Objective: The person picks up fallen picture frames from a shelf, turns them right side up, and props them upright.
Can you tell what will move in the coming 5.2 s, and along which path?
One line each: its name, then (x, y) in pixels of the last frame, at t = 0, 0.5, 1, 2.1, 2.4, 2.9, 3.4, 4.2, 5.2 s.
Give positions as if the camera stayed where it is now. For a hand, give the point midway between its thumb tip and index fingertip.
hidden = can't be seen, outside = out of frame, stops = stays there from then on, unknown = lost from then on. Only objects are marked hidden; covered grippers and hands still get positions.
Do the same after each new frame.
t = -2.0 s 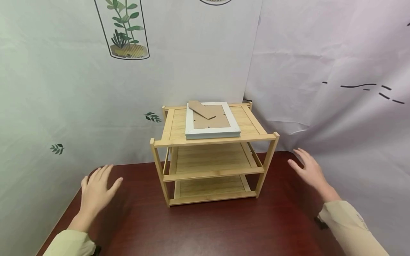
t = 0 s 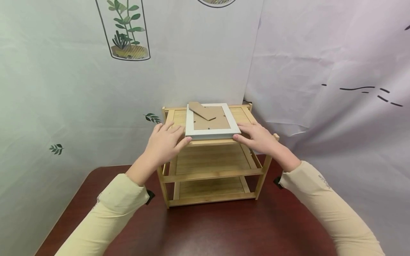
cream and gold picture frame: (211, 121) (211, 119) (211, 114) (211, 99) (210, 96) (209, 94) (208, 93) (211, 97) (215, 96)
left hand: (184, 135) (184, 131) (180, 122) (178, 97) (178, 92) (179, 97) (179, 99) (184, 104) (194, 112)
right hand: (231, 131) (231, 129) (233, 121) (238, 96) (236, 92) (231, 96) (231, 98) (233, 103) (230, 105)

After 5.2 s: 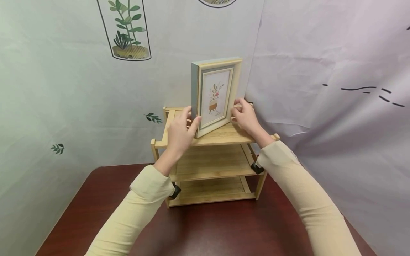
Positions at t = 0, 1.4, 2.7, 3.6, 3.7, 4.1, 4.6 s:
left hand: (195, 112) (201, 114) (199, 114) (192, 115) (190, 113) (183, 104) (181, 105)
right hand: (231, 105) (232, 73) (197, 65) (196, 65) (196, 65) (198, 66) (193, 65)

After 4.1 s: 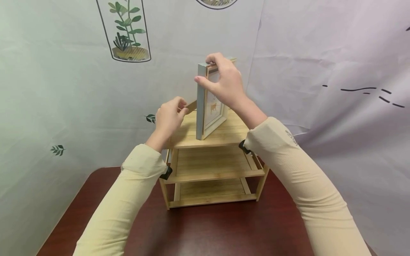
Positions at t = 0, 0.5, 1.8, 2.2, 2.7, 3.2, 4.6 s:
cream and gold picture frame: (213, 99) (211, 98) (199, 97) (199, 96) (199, 96) (203, 96) (213, 99)
left hand: (183, 105) (181, 107) (175, 112) (171, 94) (186, 101) (183, 102) (186, 104)
right hand: (198, 67) (192, 66) (174, 65) (206, 69) (210, 84) (220, 95) (237, 108)

